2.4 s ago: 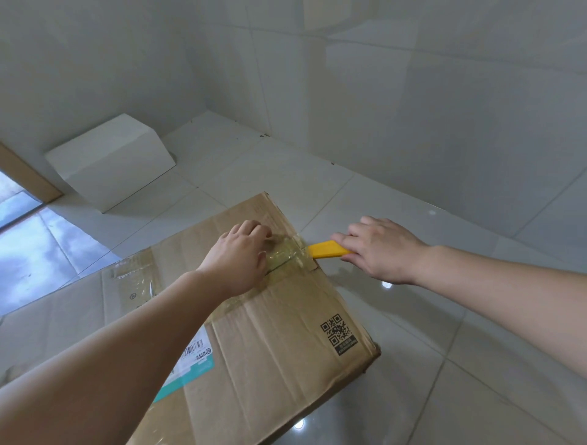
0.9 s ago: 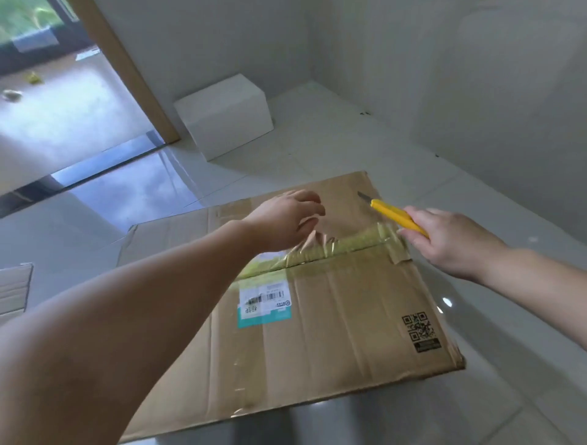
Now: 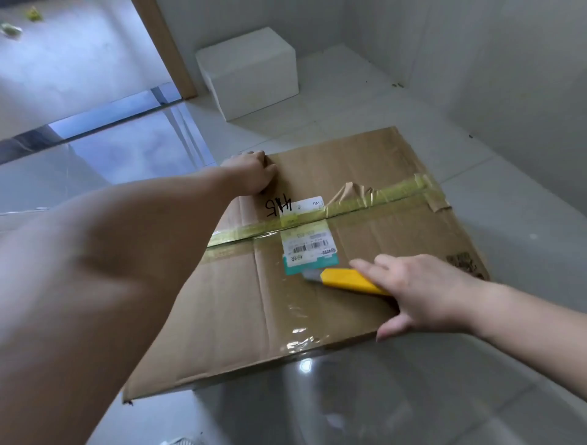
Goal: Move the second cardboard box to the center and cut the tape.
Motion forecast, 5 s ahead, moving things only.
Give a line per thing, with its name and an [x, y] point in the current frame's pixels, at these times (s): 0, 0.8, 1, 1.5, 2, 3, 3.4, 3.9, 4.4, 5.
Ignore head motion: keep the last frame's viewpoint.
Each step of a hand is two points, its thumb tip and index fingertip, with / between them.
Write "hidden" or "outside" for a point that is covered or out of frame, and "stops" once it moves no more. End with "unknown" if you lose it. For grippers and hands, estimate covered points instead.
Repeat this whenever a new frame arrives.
brown cardboard box: [298, 257] [306, 238] [308, 235] [312, 212] [310, 201] [362, 167] [371, 163] [370, 162] [370, 167] [370, 167]
yellow utility knife: [358, 281] [403, 231] [402, 206] [378, 234] [384, 202] [503, 180] [503, 248] [482, 257] [463, 271] [437, 281]
left hand: [275, 163]/[263, 162] [254, 169]/[238, 164] [253, 171]/[233, 165] [239, 170]/[224, 171] [240, 172]/[226, 175] [308, 171]/[293, 163] [382, 244]/[361, 234] [373, 239]/[359, 237] stops
right hand: [370, 334]/[346, 251] [382, 255]/[393, 261] [386, 238]/[387, 236] [376, 269]/[379, 265] [366, 231]/[390, 230] [481, 195]/[511, 208] [503, 229]/[489, 241] [479, 236]/[465, 243] [457, 249]/[446, 263] [432, 260]/[425, 273]

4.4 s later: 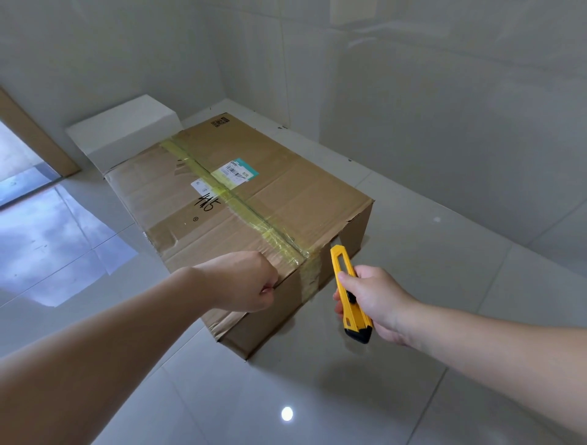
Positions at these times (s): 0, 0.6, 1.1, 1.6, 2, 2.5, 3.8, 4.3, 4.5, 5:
yellow utility knife: [349, 292] [332, 308] [309, 319] [317, 336] [336, 309] [315, 307] [333, 277] [350, 267] [342, 274] [352, 267]
left hand: [266, 286]/[252, 290] [266, 287]/[253, 293] [266, 288]/[252, 293] [264, 288]/[250, 293] [262, 304]/[236, 299] [255, 302]/[231, 300] [253, 300]/[237, 302] stops
right hand: [340, 273]/[335, 288] [323, 289]/[321, 303] [306, 298]/[301, 305] [306, 317]/[306, 326] [362, 329]/[334, 291] [322, 316]/[316, 288] [335, 281]/[334, 263] [356, 273]/[354, 258] [343, 280]/[338, 260] [361, 276]/[363, 265]

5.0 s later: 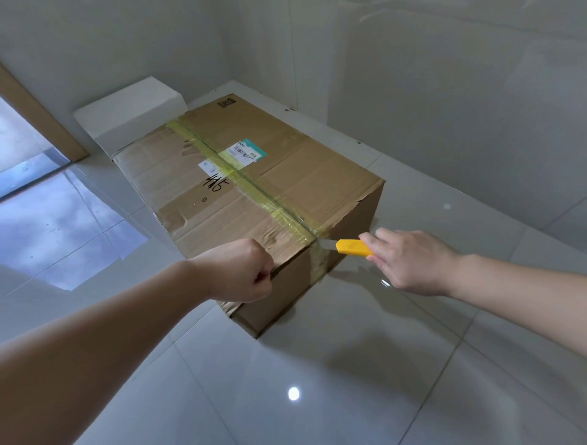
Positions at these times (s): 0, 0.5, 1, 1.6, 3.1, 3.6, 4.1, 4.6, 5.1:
brown cardboard box: [253, 200] [264, 193] [279, 185] [272, 187] [283, 182] [323, 196] [320, 195] [265, 201] [265, 201]
yellow utility knife: [361, 248] [376, 251] [357, 245] [366, 244] [386, 240] [365, 293] [333, 296] [372, 263] [347, 231]
left hand: [260, 277]/[245, 279] [312, 236]/[296, 241] [307, 232]/[291, 242] [305, 233]/[289, 243] [305, 233]/[285, 241] [333, 215]/[324, 217] [334, 210]/[327, 211] [302, 240]/[274, 239] [301, 252]/[289, 258]
right hand: [371, 256]/[372, 246] [385, 258]/[380, 241] [366, 251]/[363, 236] [374, 249]/[369, 234] [393, 240]/[391, 248] [359, 269]/[352, 288] [327, 270]/[322, 291] [364, 242]/[362, 264] [334, 208]/[331, 231]

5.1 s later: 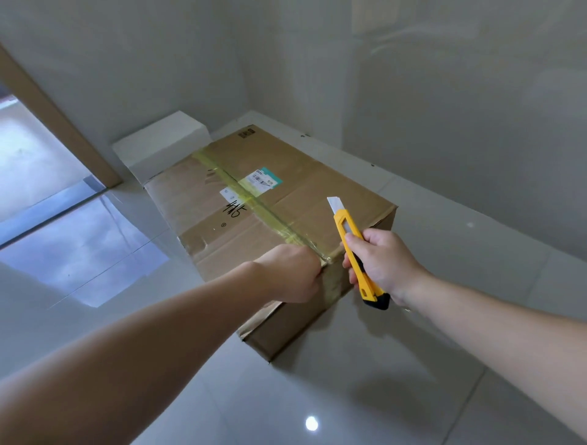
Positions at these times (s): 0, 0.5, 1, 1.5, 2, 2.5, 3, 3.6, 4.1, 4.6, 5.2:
brown cardboard box: [273, 228] [273, 228] [273, 228] [191, 190] [173, 212] [189, 224] [186, 222] [182, 226] [179, 228] [175, 231] [221, 251]
yellow utility knife: [359, 255] [333, 235] [290, 222] [289, 223] [240, 209] [228, 205] [220, 203] [226, 207] [235, 215] [247, 226] [249, 228]
left hand: [315, 275]/[303, 280] [286, 244]/[272, 256] [212, 193]/[201, 193] [211, 190]/[189, 183] [190, 204]/[185, 197] [197, 197]/[202, 198] [194, 197]/[200, 200] [193, 196]/[198, 200] [193, 195]/[197, 198] [195, 197]/[192, 195] [212, 217]/[233, 216]
right hand: [346, 233]/[344, 255] [319, 217]/[320, 237] [284, 224]/[282, 224] [286, 225]/[281, 230] [241, 216]/[237, 199] [233, 208]/[229, 193] [228, 209]/[219, 190] [235, 211]/[227, 195] [247, 219]/[237, 205] [260, 232]/[250, 217] [259, 234]/[249, 212]

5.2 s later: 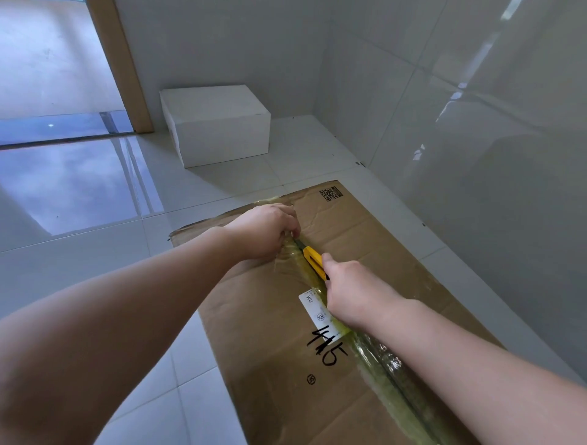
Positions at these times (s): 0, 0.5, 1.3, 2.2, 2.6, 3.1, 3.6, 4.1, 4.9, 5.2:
brown cardboard box: [335, 321] [335, 325] [339, 335] [334, 344] [328, 341] [329, 336] [326, 325] [327, 322] [332, 328] [334, 343]
yellow utility knife: [318, 264] [329, 282] [367, 335] [411, 392] [439, 429] outside outside outside outside outside
left hand: [273, 231]/[294, 236] [277, 244]/[297, 246] [302, 284]/[324, 288] [325, 315]/[351, 320] [343, 344]/[366, 344] [365, 379]/[389, 379] [387, 413]/[404, 412] [410, 442]/outside outside outside
right hand: [330, 279]/[322, 244] [345, 296]/[332, 260] [380, 346]/[363, 297] [423, 404]/[400, 350] [458, 441]/[426, 385] outside/[451, 422] outside outside outside outside

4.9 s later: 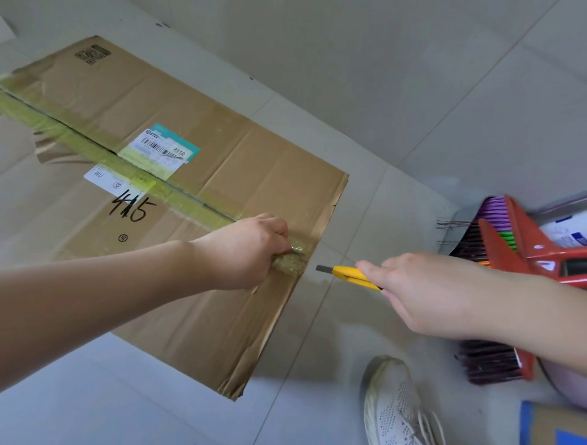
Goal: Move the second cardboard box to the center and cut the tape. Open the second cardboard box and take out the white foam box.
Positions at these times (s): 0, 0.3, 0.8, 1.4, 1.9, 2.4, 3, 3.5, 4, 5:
brown cardboard box: [160, 197] [169, 209] [169, 209] [169, 209] [169, 209] [169, 209] [169, 209] [169, 209] [169, 209] [175, 214]
yellow utility knife: [361, 278] [357, 201] [210, 175] [212, 181] [264, 134] [385, 137] [369, 175] [367, 175] [353, 168] [353, 168]
left hand: [257, 252]/[279, 254] [248, 201]/[272, 204] [225, 155]/[213, 197] [202, 162]/[182, 204] [249, 100]/[247, 142] [347, 155]/[341, 153] [345, 157]/[332, 169] [346, 158]/[334, 168] [221, 166]/[209, 177] [114, 200]/[112, 157]
right hand: [383, 283]/[345, 252] [362, 211]/[347, 199] [220, 174]/[234, 188] [240, 177]/[199, 163] [282, 148]/[269, 128] [388, 144]/[386, 139] [375, 181]/[376, 182] [362, 174]/[370, 177] [249, 149]/[240, 124] [123, 194]/[168, 174]

